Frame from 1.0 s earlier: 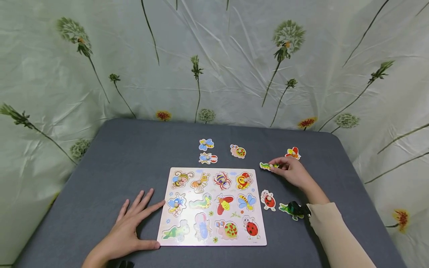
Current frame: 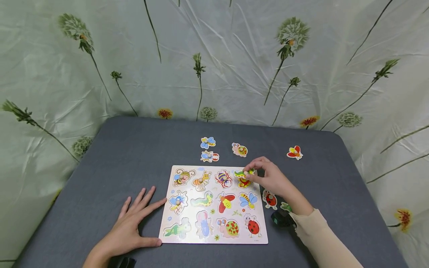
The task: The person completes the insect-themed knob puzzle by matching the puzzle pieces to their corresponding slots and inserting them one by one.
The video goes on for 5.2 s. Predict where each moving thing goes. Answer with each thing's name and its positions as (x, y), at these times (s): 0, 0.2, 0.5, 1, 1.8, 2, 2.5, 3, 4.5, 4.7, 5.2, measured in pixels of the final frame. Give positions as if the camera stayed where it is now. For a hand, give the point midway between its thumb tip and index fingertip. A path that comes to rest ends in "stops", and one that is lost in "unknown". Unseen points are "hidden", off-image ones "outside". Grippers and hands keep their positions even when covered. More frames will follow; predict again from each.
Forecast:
green caterpillar puzzle piece: (244, 174) (235, 179) (224, 186) (211, 197) (202, 201) stops
right hand: (243, 176) (235, 181) (222, 189) (208, 198) (200, 203) (200, 203) (200, 203) (215, 196) (263, 176) (268, 174) (294, 162)

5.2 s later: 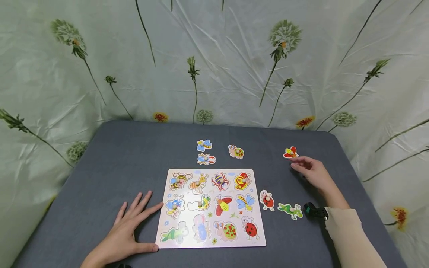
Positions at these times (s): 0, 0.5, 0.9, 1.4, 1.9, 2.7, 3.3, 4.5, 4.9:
right hand: (290, 163) (293, 155) (290, 150) (290, 152) (291, 154) (290, 155) (290, 156) (287, 159) (288, 159)

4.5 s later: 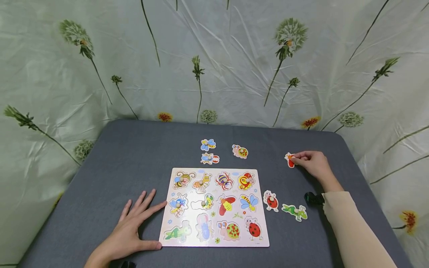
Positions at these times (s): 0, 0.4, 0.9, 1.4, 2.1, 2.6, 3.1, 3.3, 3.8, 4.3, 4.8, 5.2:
red-winged moth puzzle piece: (292, 159) (291, 159) (286, 159) (275, 163) (256, 177) (241, 191) (228, 201) (226, 203) stops
right hand: (292, 159) (292, 159) (287, 159) (276, 162) (258, 178) (242, 192) (229, 201) (227, 202) (223, 205) (224, 206) (225, 205) (231, 182)

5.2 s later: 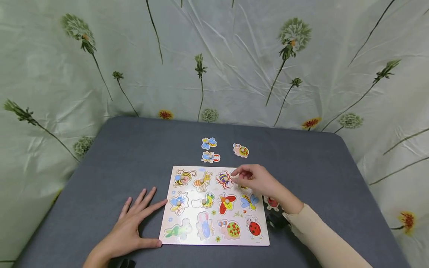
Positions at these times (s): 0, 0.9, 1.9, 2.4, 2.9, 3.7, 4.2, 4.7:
right hand: (232, 180) (223, 146) (208, 141) (204, 142) (203, 143) (211, 143) (214, 144) (215, 145)

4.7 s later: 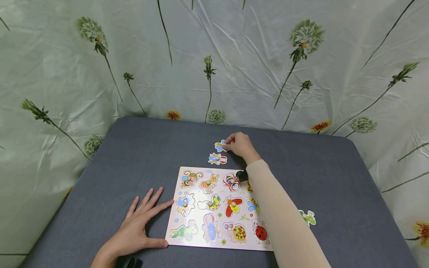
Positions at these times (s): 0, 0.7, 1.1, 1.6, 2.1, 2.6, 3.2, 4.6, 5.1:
blue-winged dragonfly puzzle piece: (221, 146) (222, 146) (223, 146) (229, 147) (238, 155) (245, 165) (256, 182) (256, 205) (256, 204)
right hand: (222, 147) (221, 145) (223, 145) (230, 147) (239, 157) (246, 168) (256, 185) (258, 209) (258, 210)

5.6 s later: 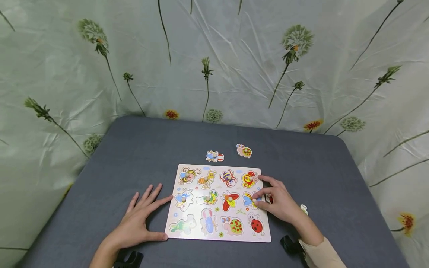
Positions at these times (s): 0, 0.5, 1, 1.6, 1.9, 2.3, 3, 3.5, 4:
right hand: (253, 203) (253, 204) (276, 190) (300, 207) (299, 211) (297, 213) (295, 213) (296, 214) (292, 211)

